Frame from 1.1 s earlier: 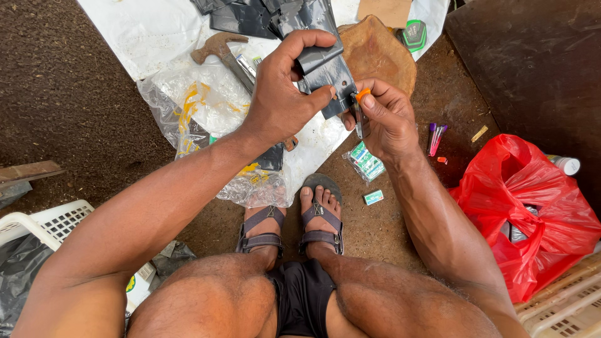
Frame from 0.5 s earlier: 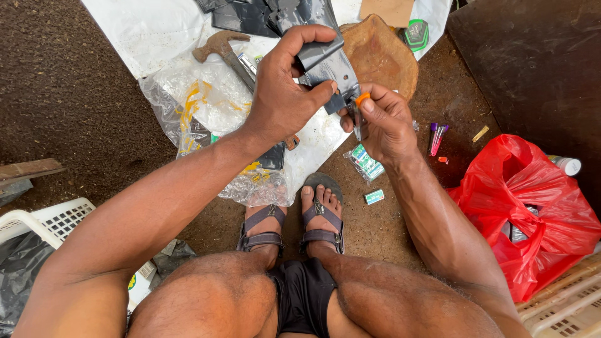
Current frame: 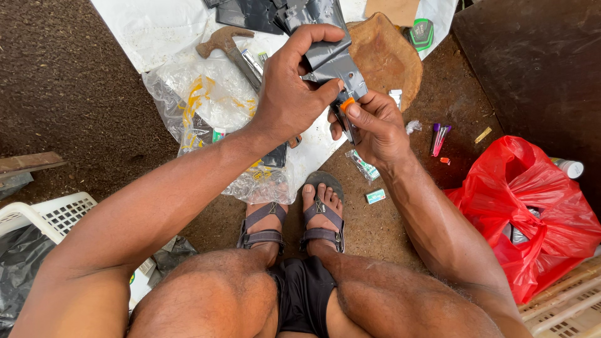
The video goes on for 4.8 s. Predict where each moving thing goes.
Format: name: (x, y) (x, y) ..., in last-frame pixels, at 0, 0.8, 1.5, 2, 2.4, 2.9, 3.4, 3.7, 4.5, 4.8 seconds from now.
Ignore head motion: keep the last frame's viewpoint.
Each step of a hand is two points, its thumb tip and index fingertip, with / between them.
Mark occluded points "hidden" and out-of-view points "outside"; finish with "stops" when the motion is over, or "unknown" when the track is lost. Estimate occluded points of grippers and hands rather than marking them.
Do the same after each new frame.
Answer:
folded black plastic bags: (332, 62) (334, 65) (320, 65) (329, 70) (323, 49) (332, 55) (333, 57) (333, 57) stops
orange and metal stapler: (347, 115) (384, 103) (386, 99) (394, 94) (365, 106) (357, 109) (356, 107) (356, 107) (367, 104) (364, 105)
left hand: (341, 81)/(340, 36) (323, 87)/(339, 41) (303, 48)/outside (335, 83)/(337, 48) (334, 69)/(331, 22) (341, 74)/(342, 27) (343, 76)/(344, 30) (342, 76)/(343, 32) stops
right hand: (352, 107)/(339, 102) (354, 105)/(355, 94) (349, 96)/(355, 99) (364, 88)/(365, 98) (379, 94)/(359, 88) (366, 97)/(347, 89) (365, 93)/(350, 89) (363, 92)/(350, 89) (376, 89)/(358, 86) (375, 91)/(359, 87)

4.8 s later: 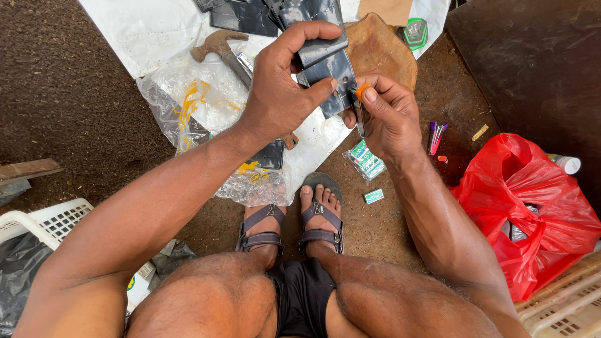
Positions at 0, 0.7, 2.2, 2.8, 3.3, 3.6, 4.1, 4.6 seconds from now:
folded black plastic bags: (325, 62) (327, 59) (330, 55) (327, 71) (321, 55) (320, 50) (329, 57) (329, 56)
orange and metal stapler: (360, 105) (352, 115) (383, 96) (387, 95) (367, 99) (352, 110) stops
left hand: (336, 81)/(337, 35) (335, 77)/(336, 31) (324, 51)/(334, 42) (308, 60)/(332, 50) (332, 78)/(330, 33) (329, 73)/(326, 29) (336, 76)/(337, 36) (336, 75)/(337, 38)
right hand: (369, 90)/(354, 87) (359, 104)/(339, 96) (339, 99)/(355, 88) (354, 85)/(359, 90) (382, 95)/(356, 92) (362, 100)/(345, 97) (360, 96)/(342, 93) (358, 92)/(344, 91)

